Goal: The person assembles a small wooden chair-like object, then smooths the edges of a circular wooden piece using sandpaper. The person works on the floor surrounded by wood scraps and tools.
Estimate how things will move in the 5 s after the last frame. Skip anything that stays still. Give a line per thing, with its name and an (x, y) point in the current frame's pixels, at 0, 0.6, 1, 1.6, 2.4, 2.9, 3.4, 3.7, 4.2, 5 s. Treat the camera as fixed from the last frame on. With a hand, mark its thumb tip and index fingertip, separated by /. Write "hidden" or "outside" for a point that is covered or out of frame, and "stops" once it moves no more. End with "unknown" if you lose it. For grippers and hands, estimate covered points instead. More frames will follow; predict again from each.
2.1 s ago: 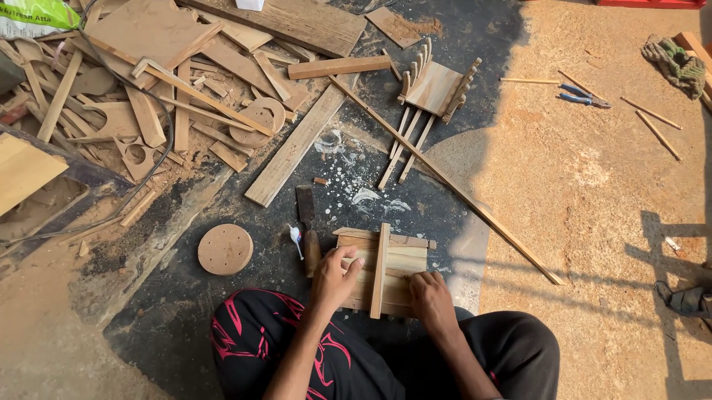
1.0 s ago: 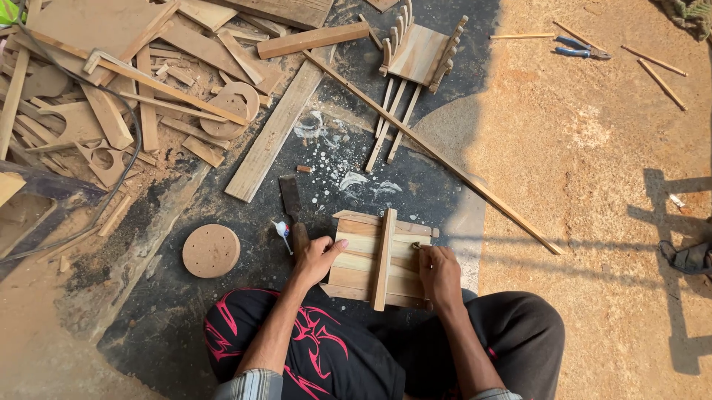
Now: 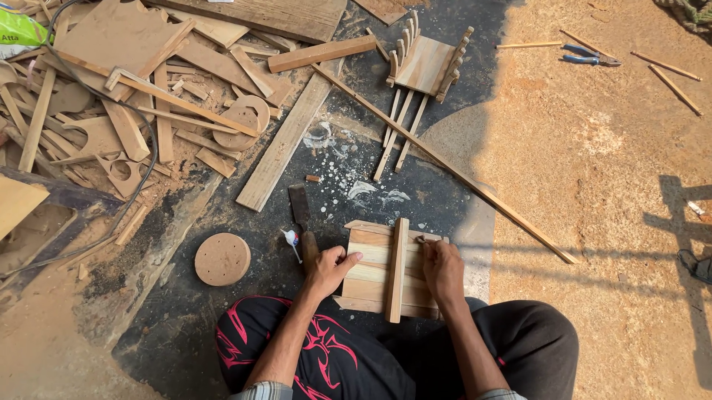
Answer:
slatted wooden model with crossbar: (395, 270) (398, 255) (390, 259) (368, 261) (428, 268) (480, 260) (454, 217) stops
wooden-handled chisel: (305, 229) (305, 229) (305, 229) (305, 229) (259, 267) (318, 253) (329, 280) (298, 296) (112, 361) (161, 258)
small metal hinge: (421, 239) (427, 228) (413, 242) (392, 264) (392, 264) (447, 266) (511, 267) (528, 282) hidden hidden
left hand: (365, 251)/(345, 267) (370, 237)/(351, 252) (363, 238)/(342, 255) (340, 229)/(327, 236) (294, 295)/(284, 301) (343, 286)/(316, 280) (361, 303)/(330, 299) (288, 311)/(292, 310) (136, 381)/(93, 384) (130, 249)/(96, 238)
right hand: (429, 248)/(433, 255) (425, 237)/(426, 228) (410, 260)/(407, 253) (408, 254)/(432, 249) (466, 259)/(470, 254) (491, 256)/(513, 232) (511, 277)/(517, 266) (535, 292)/(534, 282) (515, 250)/(519, 279) (354, 266)/(371, 256)

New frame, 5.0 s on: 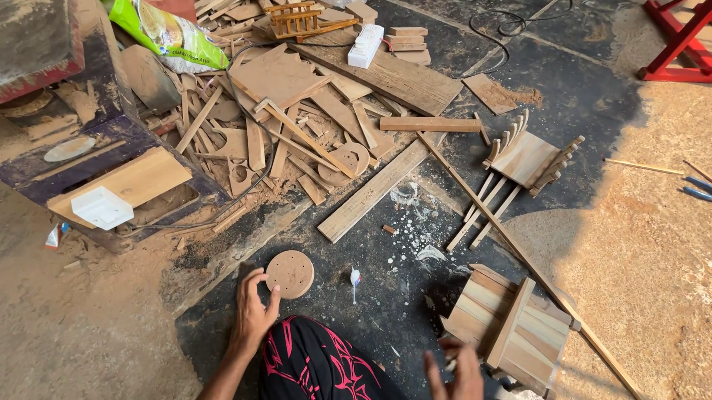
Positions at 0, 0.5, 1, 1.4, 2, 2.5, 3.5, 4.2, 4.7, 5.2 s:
wooden-handled chisel: (251, 275) (253, 256) stops
flat wooden ring: (350, 159) (350, 159) (356, 113) (364, 122) (394, 242) (393, 253) (394, 257) stops
small metal hinge: hidden hidden hidden hidden hidden (415, 277) (388, 281) (381, 275) (371, 280) (375, 278)
left hand: (279, 283)/(265, 270) (359, 139)/(355, 131) (364, 124)/(362, 106) (361, 116)/(360, 110) (367, 235)/(385, 237) (372, 235)/(387, 243) (372, 247)/(382, 258) (365, 253)/(379, 257) stops
right hand: (426, 355)/(440, 352) (383, 228)/(387, 233) (381, 179)/(382, 185) (388, 191)/(385, 198) (446, 271)/(434, 274) (412, 268)/(411, 267) (388, 276)/(386, 264) (381, 270)/(380, 264) stops

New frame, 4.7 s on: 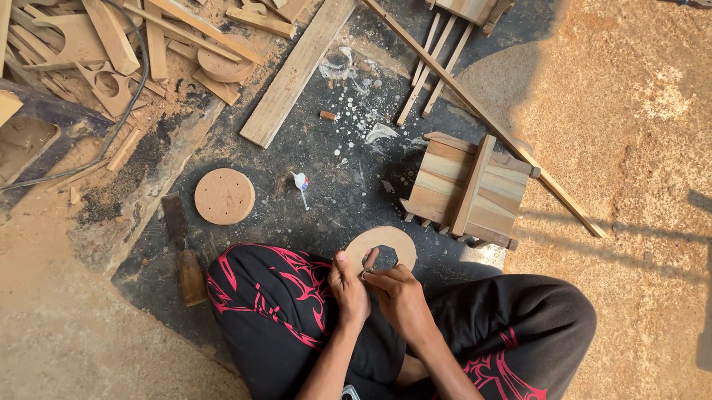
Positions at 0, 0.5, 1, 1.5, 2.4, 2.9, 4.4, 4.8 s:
flat wooden ring: (380, 253) (388, 252) (396, 248) (398, 249) (385, 251) (390, 255) (402, 249) (400, 250)
small metal hinge: (363, 273) (366, 266) (376, 254) (383, 249) (394, 257) (375, 255) (398, 261) (396, 260)
left hand: (342, 252)/(363, 244) (347, 252)/(371, 245) (361, 256)/(375, 254) (364, 255)/(372, 257) (350, 247)/(361, 236) (355, 244)/(375, 241) (368, 243)/(384, 239) (366, 246)/(382, 238)
right hand: (372, 284)/(365, 273) (376, 275)/(371, 266) (381, 259)/(382, 251) (386, 252)/(382, 249) (396, 264)/(399, 250) (375, 266)/(374, 252) (404, 261)/(410, 269) (400, 265)/(400, 254)

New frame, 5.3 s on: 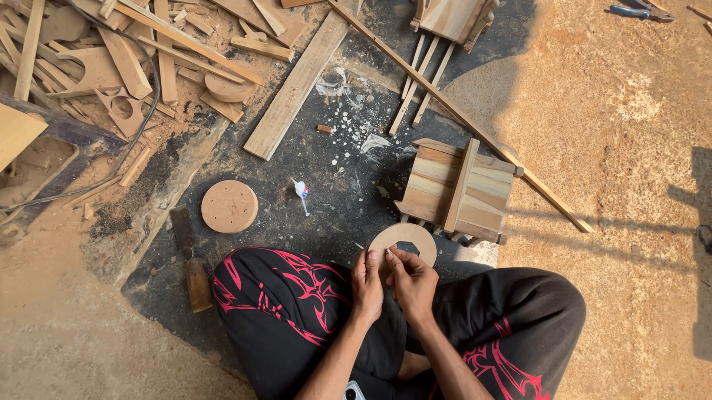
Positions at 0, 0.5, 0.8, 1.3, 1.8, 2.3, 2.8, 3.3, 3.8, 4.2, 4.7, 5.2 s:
small metal hinge: (388, 251) (389, 248) (385, 253) (378, 262) (387, 259) (390, 258) hidden hidden hidden hidden hidden hidden
left hand: (370, 251)/(384, 245) (370, 251)/(382, 247) (364, 248)/(378, 244) (363, 253)/(377, 243) (368, 254)/(379, 248) (369, 257)/(381, 253) (387, 260)/(386, 257) (379, 261)/(379, 255) (382, 266)/(381, 261) (378, 266)/(375, 266) (382, 266)/(380, 259) (381, 267)/(378, 266)
right hand: (390, 256)/(388, 251) (392, 252)/(388, 251) (390, 271)/(387, 262) (378, 270)/(381, 260) (380, 270)/(383, 264) (389, 271)/(389, 262) (396, 266)/(400, 256) (395, 260)/(390, 251) (393, 260)/(384, 256) (391, 264)/(388, 250) (400, 253)/(390, 247) (395, 251)/(384, 248)

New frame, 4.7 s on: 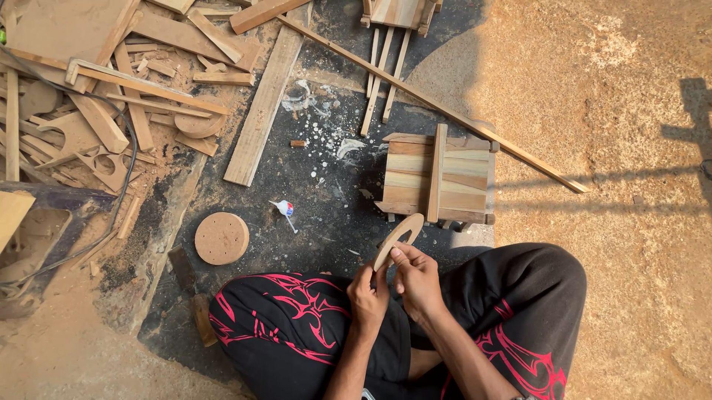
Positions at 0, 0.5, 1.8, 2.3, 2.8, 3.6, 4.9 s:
flat wooden ring: (398, 241) (398, 241) (394, 237) (389, 241) (393, 242) (385, 248) (396, 243)
small metal hinge: hidden hidden (381, 242) (375, 257) (377, 251) (377, 265) (388, 244)
left hand: (383, 264)/(379, 258) (382, 266)/(379, 265) (378, 265)/(377, 269) (372, 265)/(375, 261) (375, 266)/(378, 267) (363, 262)/(368, 263) (380, 266)/(378, 263)
right hand: (398, 248)/(387, 245) (392, 247)/(382, 247) (389, 257)/(387, 243) (395, 273)/(382, 257) (386, 260)/(380, 247) (393, 278)/(380, 266) (391, 255)/(389, 248)

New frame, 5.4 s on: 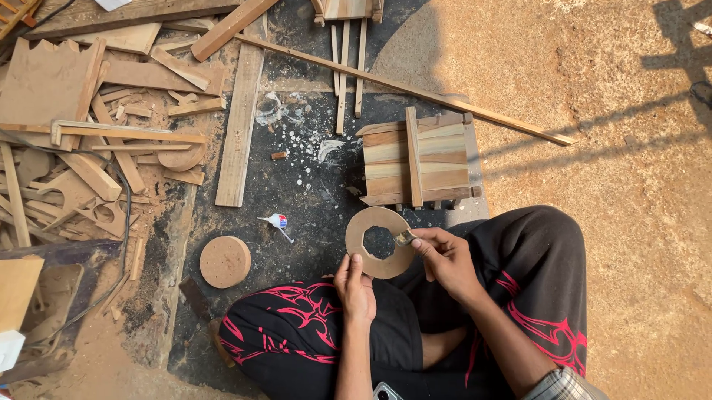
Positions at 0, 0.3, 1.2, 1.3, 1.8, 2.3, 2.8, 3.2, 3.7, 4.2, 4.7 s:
small metal hinge: (406, 237) (412, 230) (377, 256) (382, 256) (379, 256) hidden hidden hidden (368, 250) hidden hidden
right hand: (416, 242)/(409, 235) (424, 234)/(416, 227) (395, 269)/(378, 254) (399, 272)/(385, 255) (396, 273)/(383, 256) (385, 262)/(379, 256) (392, 267)/(378, 254) (386, 261)/(376, 250) (385, 267)/(369, 255) (374, 258)/(376, 255) (383, 258)/(374, 249)

